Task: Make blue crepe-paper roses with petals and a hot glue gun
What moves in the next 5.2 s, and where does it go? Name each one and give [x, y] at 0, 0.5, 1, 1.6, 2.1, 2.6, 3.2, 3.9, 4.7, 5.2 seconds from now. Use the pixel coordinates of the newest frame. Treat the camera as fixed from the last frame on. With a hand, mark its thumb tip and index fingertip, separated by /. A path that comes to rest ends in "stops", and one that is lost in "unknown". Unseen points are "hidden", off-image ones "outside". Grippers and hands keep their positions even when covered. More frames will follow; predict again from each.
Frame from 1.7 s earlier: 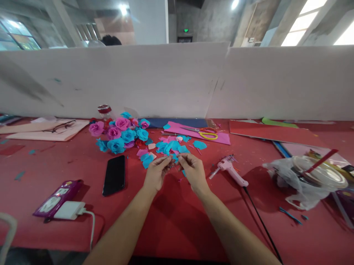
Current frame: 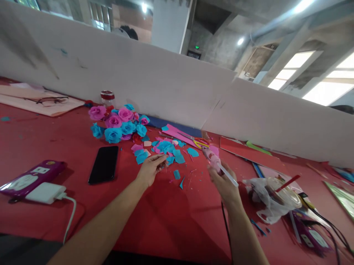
pink hot glue gun: [215, 160] [192, 162] [193, 162] [189, 165] [186, 167] [189, 166] stops
right hand: [209, 167]/[209, 167] [188, 167]/[184, 173] [189, 167]/[184, 172] [184, 171]/[183, 176] [182, 174]/[180, 176] [184, 172]/[181, 180] [184, 172]/[183, 183] [186, 171]/[183, 178] stops

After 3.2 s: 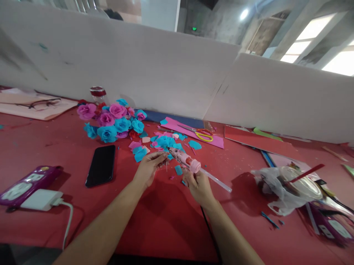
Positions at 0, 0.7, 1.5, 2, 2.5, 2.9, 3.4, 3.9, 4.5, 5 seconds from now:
blue crepe-paper rose: [165, 142] [165, 142] [165, 142] [165, 141] [140, 132] [131, 130] [152, 138] [149, 145] [132, 141] [134, 142]
pink hot glue gun: [188, 161] [190, 161] [191, 162] [191, 162] [212, 165] [223, 172] stops
squarish blue paper petal: hidden hidden hidden hidden [178, 153] [178, 153] [178, 153] [172, 157] [207, 135] [208, 134]
left hand: [168, 155]/[168, 155] [167, 154]/[166, 154] [167, 155]/[167, 154] [167, 155]/[167, 154] [150, 144]/[148, 143] [140, 141]/[137, 141] [158, 149]/[153, 150] [166, 153]/[164, 151] [150, 146]/[147, 148] [152, 146]/[149, 147]
right hand: [184, 168]/[184, 179] [186, 168]/[184, 175] [186, 169]/[185, 178] [186, 169]/[184, 176] [217, 171]/[216, 167] [197, 160]/[194, 155] [185, 155]/[186, 153] [176, 160]/[179, 147] [186, 147]/[184, 140] [170, 158]/[168, 157]

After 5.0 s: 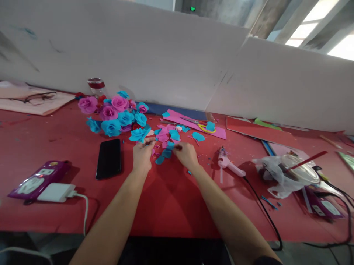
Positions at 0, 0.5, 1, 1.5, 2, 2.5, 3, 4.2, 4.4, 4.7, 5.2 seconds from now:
blue crepe-paper rose: [139, 135] [154, 139] [162, 134] [170, 138] [172, 138] [173, 140] [173, 140] [175, 141] [172, 138] [173, 138] [176, 142]
rounded blue paper petal: [170, 147] [175, 149] [191, 139] [190, 135] [190, 138] [188, 142] hidden hidden hidden hidden hidden
left hand: [158, 139]/[155, 140] [174, 149]/[171, 149] [170, 143]/[168, 147] [177, 148]/[178, 149] [180, 150]/[176, 149] [181, 149]/[179, 149] [181, 150]/[180, 148] [181, 152]/[182, 149] [177, 149]/[179, 150] [179, 151]/[179, 150] [179, 156]/[180, 153]
right hand: [175, 149]/[173, 149] [179, 150]/[177, 146] [190, 143]/[192, 143] [187, 144]/[185, 141] [182, 145]/[180, 140] [182, 148]/[179, 140] [180, 147]/[179, 143] [181, 149]/[178, 149] [184, 147]/[179, 142] [179, 147]/[177, 142] [178, 149]/[176, 152]

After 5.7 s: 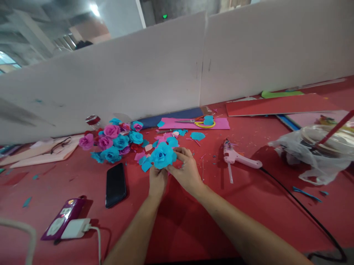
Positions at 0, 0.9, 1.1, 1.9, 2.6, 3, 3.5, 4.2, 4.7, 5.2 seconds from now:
blue crepe-paper rose: [163, 156] [161, 150] [161, 150] [155, 148] [161, 149] [166, 149] [166, 150] [165, 151] [159, 149] [160, 149]
pink hot glue gun: [235, 157] [235, 157] [235, 157] [231, 156] [227, 165] [185, 173] [185, 172] [200, 172] [239, 159] [239, 159]
left hand: [170, 163]/[169, 163] [168, 159]/[169, 163] [170, 161]/[169, 168] [161, 157]/[159, 161] [162, 157]/[164, 162] [167, 158]/[169, 163] [167, 158]/[169, 165] [166, 159]/[166, 163] [161, 158]/[162, 164] [166, 161]/[165, 160]
right hand: [167, 163]/[165, 157] [172, 157]/[170, 156] [170, 159]/[172, 158] [242, 162]/[236, 149] [220, 172]/[223, 171] [185, 180]/[188, 179] [182, 177]/[188, 177] [205, 174]/[206, 172] [233, 161]/[221, 154] [159, 158]/[166, 159]

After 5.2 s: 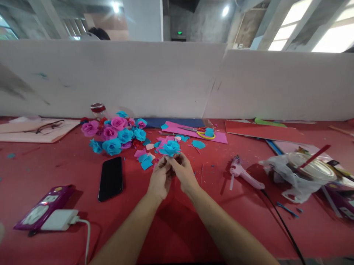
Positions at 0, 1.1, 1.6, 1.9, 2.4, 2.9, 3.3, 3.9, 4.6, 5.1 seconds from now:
right hand: [168, 157]/[173, 160] [177, 155]/[177, 160] [175, 156]/[178, 159] [175, 158]/[179, 160] [176, 156]/[177, 159] [184, 155]/[179, 160] [205, 147]/[202, 154] [174, 159]/[174, 155] [177, 156]/[175, 162] [183, 155]/[180, 159]

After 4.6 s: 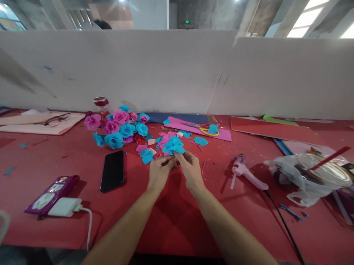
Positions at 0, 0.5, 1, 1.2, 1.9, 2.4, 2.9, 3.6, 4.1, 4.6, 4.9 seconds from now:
blue crepe-paper rose: [173, 146] [170, 147] [165, 152] [161, 146] [165, 151] [163, 153] [159, 153] [175, 165] [172, 162] [168, 153] [165, 145]
left hand: [177, 159]/[178, 157] [173, 156]/[173, 154] [166, 155]/[164, 160] [166, 152]/[166, 154] unknown
right hand: [177, 152]/[175, 158] [183, 151]/[180, 156] [193, 147]/[188, 153] [179, 155]/[179, 153] [175, 157]/[173, 155] [194, 145]/[188, 148] [186, 148]/[184, 156] [176, 158]/[176, 163] [185, 147]/[177, 159] [191, 145]/[176, 150] [185, 150]/[182, 147]

